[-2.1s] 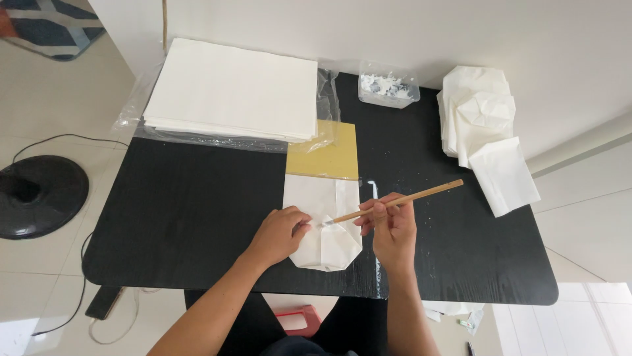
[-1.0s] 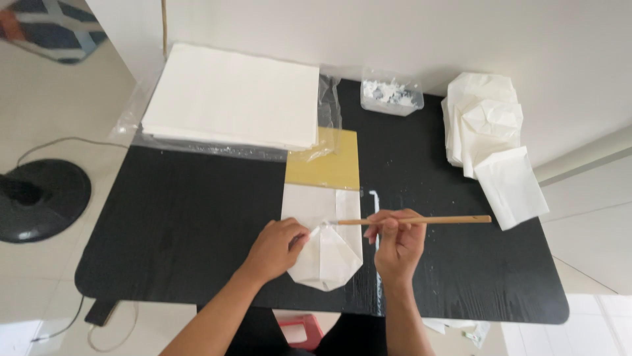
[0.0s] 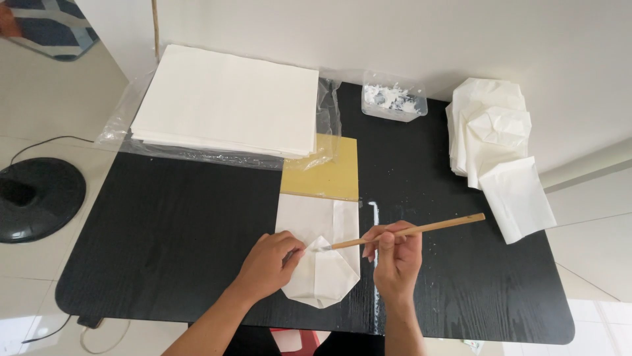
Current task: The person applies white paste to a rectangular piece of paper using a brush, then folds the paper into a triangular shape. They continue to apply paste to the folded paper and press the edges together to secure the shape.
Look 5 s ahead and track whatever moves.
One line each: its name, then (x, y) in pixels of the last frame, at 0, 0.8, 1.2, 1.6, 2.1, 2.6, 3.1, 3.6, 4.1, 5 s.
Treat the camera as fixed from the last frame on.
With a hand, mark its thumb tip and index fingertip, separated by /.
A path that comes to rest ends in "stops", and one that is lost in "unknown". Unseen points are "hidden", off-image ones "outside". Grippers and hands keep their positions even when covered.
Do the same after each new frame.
wooden-handled paste brush: (401, 232) (431, 234) (429, 241) (418, 246) (431, 266) (448, 291) (436, 282) (433, 269) (434, 269) (405, 332)
left hand: (301, 248)/(303, 252) (303, 248)/(303, 251) (303, 248)/(303, 250) (302, 248)/(303, 250) (301, 247)/(301, 252) (301, 249)/(300, 253) (304, 247)/(302, 250) (304, 246)/(303, 248) (304, 247)/(302, 247) (302, 263)/(310, 240)
right hand: (388, 231)/(387, 229) (412, 231)/(415, 232) (411, 233)/(410, 234) (406, 240)/(404, 241) (424, 256)/(421, 258) (442, 288)/(438, 288) (431, 276)/(427, 275) (422, 263)/(421, 264) (420, 263)/(419, 262) (378, 307)/(376, 308)

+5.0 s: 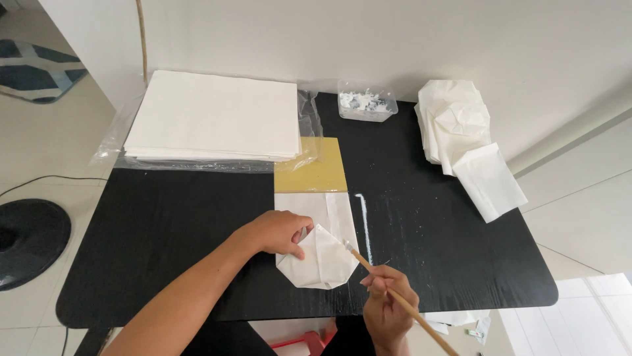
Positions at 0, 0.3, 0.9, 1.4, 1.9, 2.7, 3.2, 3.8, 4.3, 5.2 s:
wooden-handled paste brush: (404, 302) (368, 301) (369, 295) (408, 286) (339, 302) (379, 289) (369, 288) (374, 290) (375, 293) (369, 294)
left hand: (302, 260)/(306, 238) (300, 261)/(301, 242) (294, 271)/(299, 247) stops
right hand: (376, 282)/(375, 286) (352, 285)/(355, 290) (348, 284)/(355, 284) (390, 269)/(383, 278) (330, 294)/(325, 297) (371, 279)/(365, 284) (369, 300)/(370, 297) (376, 295)/(375, 290) (373, 295)/(373, 289) (375, 301)/(368, 293)

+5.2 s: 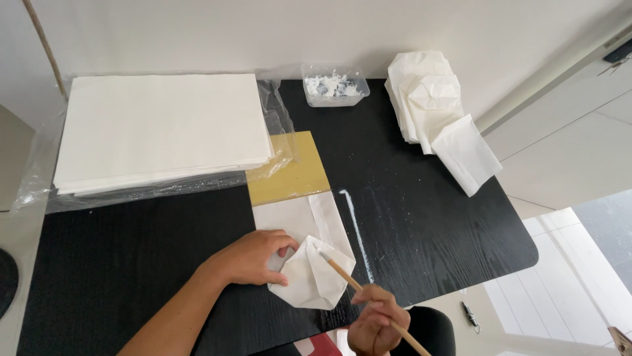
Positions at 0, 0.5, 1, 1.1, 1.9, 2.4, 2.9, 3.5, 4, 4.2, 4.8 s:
wooden-handled paste brush: (374, 305) (382, 304) (389, 296) (388, 295) (407, 260) (408, 244) (412, 244) (389, 245) (387, 242) (383, 235) (382, 229)
right hand: (382, 313)/(373, 303) (378, 304)/(369, 295) (376, 288)/(367, 285) (375, 288)/(364, 287) (399, 255)/(388, 253) (398, 240)/(389, 239) (404, 240)/(394, 240) (383, 241)/(373, 242) (381, 240)/(371, 242) (376, 232)/(368, 234) (376, 226)/(368, 230)

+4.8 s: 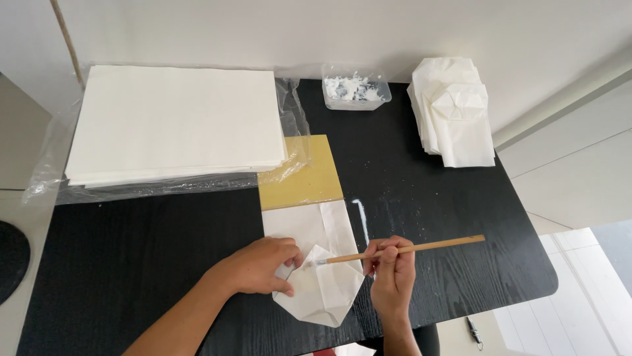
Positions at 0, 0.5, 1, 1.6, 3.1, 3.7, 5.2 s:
wooden-handled paste brush: (398, 250) (408, 251) (411, 249) (421, 238) (442, 257) (406, 246) (377, 109)
right hand: (391, 247)/(382, 250) (400, 246)/(389, 249) (407, 241)/(398, 244) (406, 239)/(398, 239) (433, 255)/(422, 255) (399, 244)/(391, 246) (351, 201)/(349, 185)

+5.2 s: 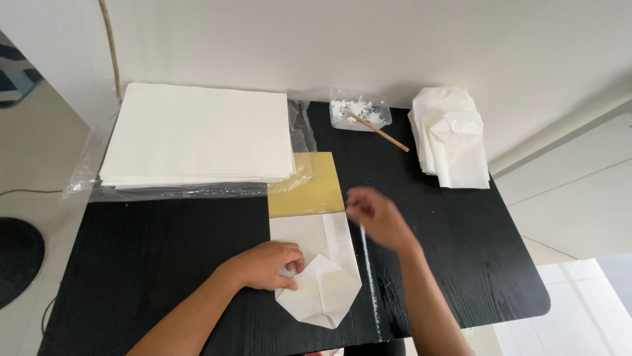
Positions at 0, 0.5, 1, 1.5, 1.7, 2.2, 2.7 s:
left hand: (294, 292)/(296, 277) (294, 291)/(296, 280) (299, 306)/(309, 279) (301, 318)/(321, 281) (297, 325)/(316, 284) (317, 337)/(315, 285) (325, 310)/(322, 292)
right hand: (353, 213)/(351, 199) (335, 288)/(329, 271) (338, 290)/(323, 278) (342, 293)/(324, 281) (343, 295)/(326, 279) (344, 298)/(324, 283) (333, 319)/(324, 291)

